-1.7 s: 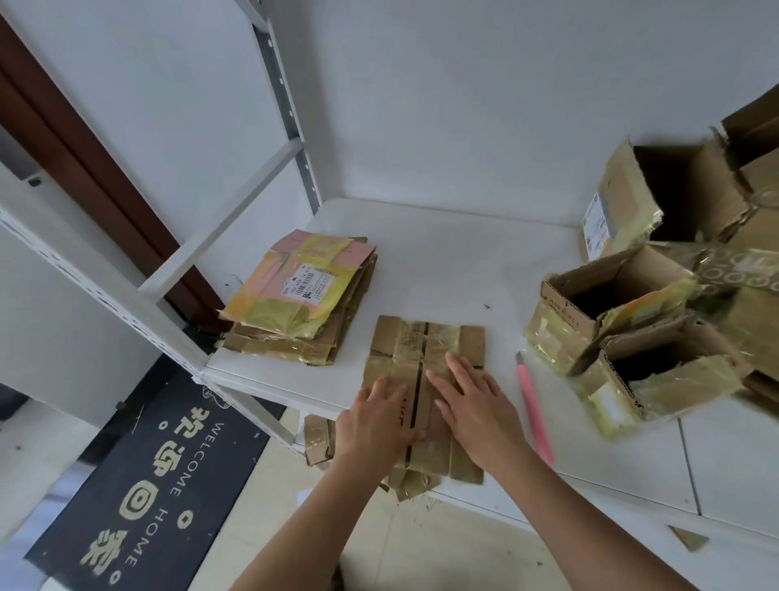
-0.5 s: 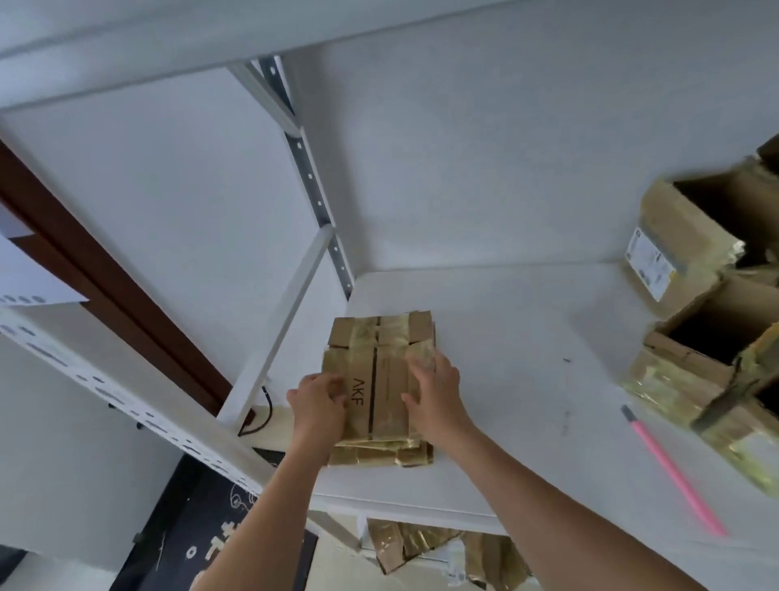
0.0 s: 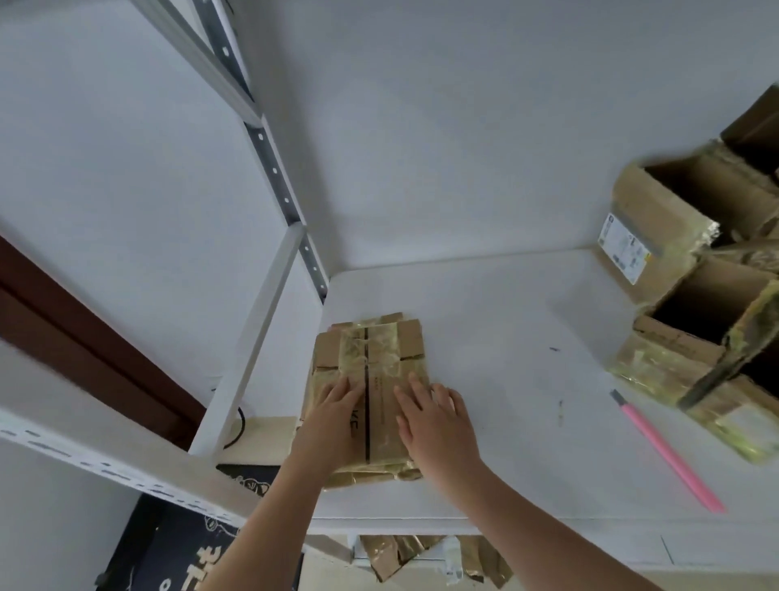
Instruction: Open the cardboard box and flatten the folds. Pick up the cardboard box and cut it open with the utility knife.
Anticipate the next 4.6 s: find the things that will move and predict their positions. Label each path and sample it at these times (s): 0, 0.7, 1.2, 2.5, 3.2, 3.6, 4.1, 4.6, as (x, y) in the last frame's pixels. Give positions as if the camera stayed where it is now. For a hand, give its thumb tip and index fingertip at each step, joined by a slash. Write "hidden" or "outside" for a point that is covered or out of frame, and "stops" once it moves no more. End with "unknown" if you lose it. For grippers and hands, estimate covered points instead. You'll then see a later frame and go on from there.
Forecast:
flattened brown AKF cardboard box: (368, 392) (355, 377) stops
small taped cardboard box with red print: (700, 331) (700, 331) (686, 318) (568, 429) (648, 439) (654, 448) stops
pink utility knife: (667, 451) (667, 451) (667, 451) (665, 399) (744, 368) (760, 367) (717, 383) (725, 415)
left hand: (352, 429)/(359, 375) (494, 360)/(487, 316) (624, 384)/(605, 336) (567, 378)/(522, 354) (638, 420)/(580, 409) (641, 417)/(589, 419) stops
right hand: (400, 411)/(398, 381) (605, 353)/(592, 322) (705, 351)/(687, 347) (659, 399)/(639, 391) (709, 370)/(682, 351) (714, 364)/(695, 364) (676, 376)/(686, 388) (687, 416)/(718, 423)

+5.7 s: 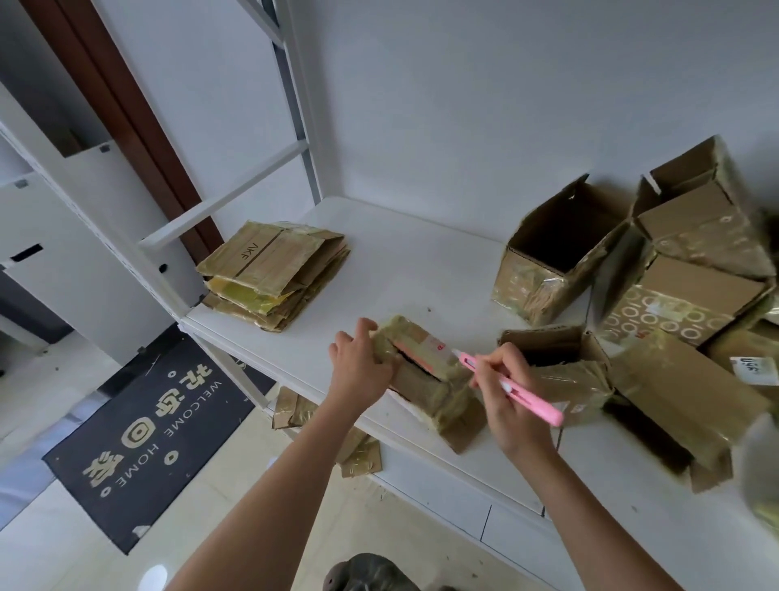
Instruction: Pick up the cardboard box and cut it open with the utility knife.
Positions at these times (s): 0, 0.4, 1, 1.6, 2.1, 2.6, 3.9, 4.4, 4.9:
small taped cardboard box with red print: (424, 378) (391, 356) (394, 353) (392, 353) (399, 354) (386, 348) stops
pink utility knife: (509, 388) (465, 348) (454, 325) (461, 365) (471, 368) (459, 381) (460, 344) (455, 351) (455, 366)
left hand: (391, 352)/(377, 324) (360, 347)/(366, 310) (392, 358)/(372, 315) (394, 359)/(372, 316) (395, 343)/(366, 324) (375, 333)/(348, 314) (386, 344)/(383, 308) stops
right hand: (474, 359)/(481, 378) (442, 326)/(440, 339) (434, 313)/(442, 325) (437, 352)/(450, 364) (448, 345)/(451, 356) (438, 360)/(440, 370) (441, 323)/(441, 332) (437, 331)/(445, 344) (432, 349)/(440, 362)

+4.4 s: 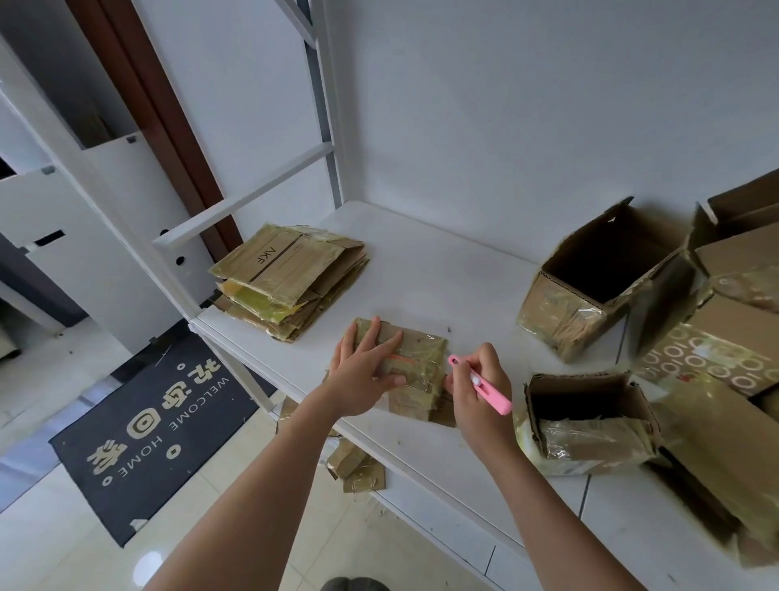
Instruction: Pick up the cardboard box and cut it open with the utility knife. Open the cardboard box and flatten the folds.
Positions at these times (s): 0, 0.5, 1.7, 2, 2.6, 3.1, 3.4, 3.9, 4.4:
small taped cardboard box with red print: (405, 370) (406, 369) (402, 366) (392, 364) (378, 363) (376, 360) (376, 359) (387, 356) (381, 360)
pink utility knife: (481, 385) (480, 403) (465, 444) (475, 386) stops
left hand: (404, 373)/(401, 328) (404, 373)/(401, 328) (381, 349)/(379, 318) (375, 355)/(312, 338) (373, 363)/(327, 317) (357, 343)/(341, 314) stops
right hand: (460, 359)/(469, 374) (454, 379)/(463, 395) (478, 448)/(476, 423) (474, 380)/(470, 345) (391, 349)/(402, 333) (371, 346)/(401, 341) (379, 339)/(396, 343) (430, 330)/(427, 344) (409, 362)/(409, 359)

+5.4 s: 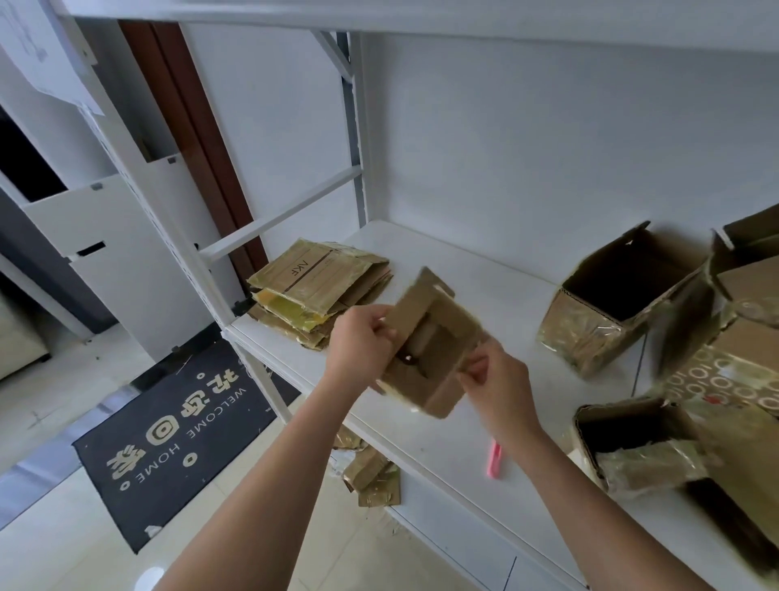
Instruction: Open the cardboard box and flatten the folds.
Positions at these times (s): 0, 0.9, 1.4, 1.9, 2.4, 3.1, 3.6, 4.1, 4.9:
small taped cardboard box with red print: (428, 345) (417, 396) (418, 392) (415, 376) (416, 369) (422, 375) (427, 368) (404, 391) (394, 400)
left hand: (377, 331)/(403, 322) (404, 377)/(417, 364) (406, 356)/(424, 349) (387, 332)/(382, 318) (390, 363)/(362, 353) (349, 381)/(370, 367) (397, 369)/(378, 346) (316, 388)/(338, 377) (382, 428)/(376, 380)
right hand: (452, 377)/(464, 366) (437, 382)/(463, 359) (444, 392)/(466, 347) (461, 383)/(446, 329) (461, 378)/(445, 327) (476, 380)/(460, 344) (476, 374)/(469, 338) (467, 427)/(422, 386) (405, 421)/(412, 381)

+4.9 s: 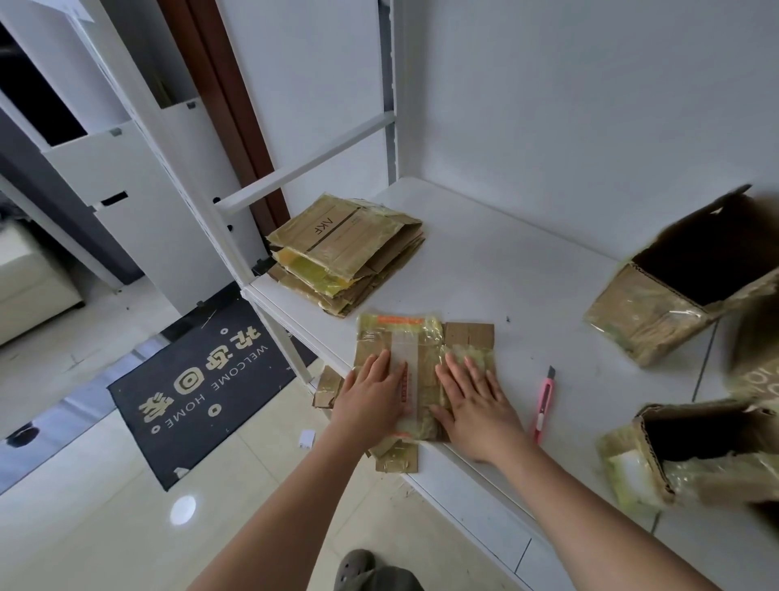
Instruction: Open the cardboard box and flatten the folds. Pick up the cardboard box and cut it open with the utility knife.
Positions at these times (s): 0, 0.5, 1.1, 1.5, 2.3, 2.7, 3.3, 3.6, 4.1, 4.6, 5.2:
small taped cardboard box with red print: (421, 375) (418, 373) (391, 257) (352, 217) (353, 245) (350, 245) (350, 251) (351, 252) (343, 236) stops
larger taped cardboard box with white label: (682, 275) (682, 275) (682, 275) (682, 275) (682, 275) (682, 275) (682, 275) (682, 275) (682, 275) (689, 276) (508, 256)
left hand: (408, 405)/(403, 353) (382, 351)/(363, 327) (343, 269)/(336, 271) (303, 208)/(291, 193) (319, 261)/(318, 238) (324, 276)/(347, 239) (336, 283)/(353, 249) (336, 281)/(353, 247) (388, 244)/(402, 208) (552, 295)/(553, 253) (486, 228)/(475, 189)
right hand: (433, 399)/(442, 357) (437, 396)/(457, 350) (403, 285)/(461, 246) (353, 224)/(393, 194) (364, 258)/(402, 237) (358, 261)/(381, 236) (345, 283)/(367, 256) (345, 285)/(366, 258) (451, 270)/(445, 254) (643, 309)/(667, 265) (538, 283)/(538, 271)

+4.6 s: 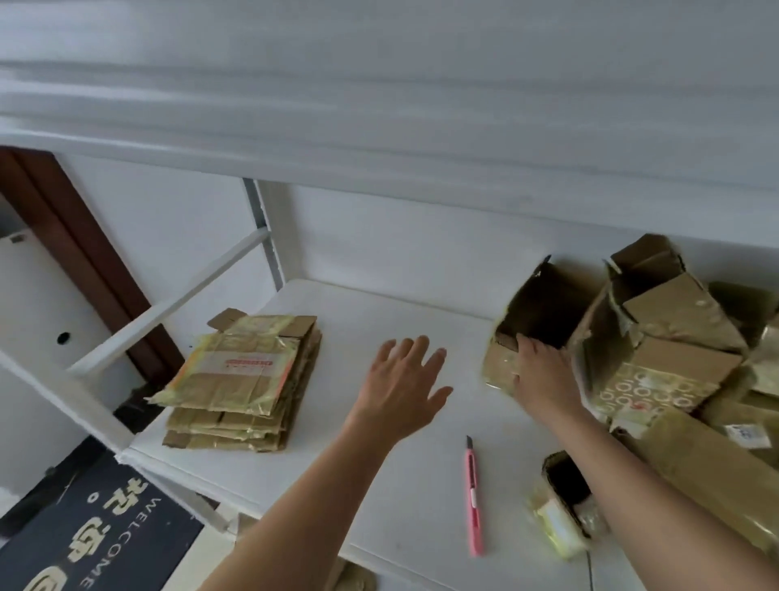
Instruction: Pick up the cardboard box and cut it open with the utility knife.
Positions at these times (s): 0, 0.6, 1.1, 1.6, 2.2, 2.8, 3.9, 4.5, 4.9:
larger taped cardboard box with white label: (539, 329) (405, 352) (399, 375) (404, 398) (425, 419) (442, 429) (427, 453) stops
pink utility knife: (472, 496) (472, 496) (475, 499) (491, 381) (485, 369) (499, 370) (441, 375) (447, 409) (515, 511)
left hand: (449, 383)/(439, 343) (378, 346)/(360, 309) (398, 406)/(413, 350) (400, 439)/(414, 393) (420, 407)/(380, 368) (449, 434)/(405, 385) (405, 418)/(364, 390) stops
right hand: (518, 369)/(522, 329) (435, 373)/(432, 361) (464, 476)/(466, 460) (490, 394)/(474, 388) (453, 355)/(458, 363) (475, 350)/(475, 365) (418, 364)/(422, 378) (419, 401)/(435, 411) (472, 480)/(497, 503)

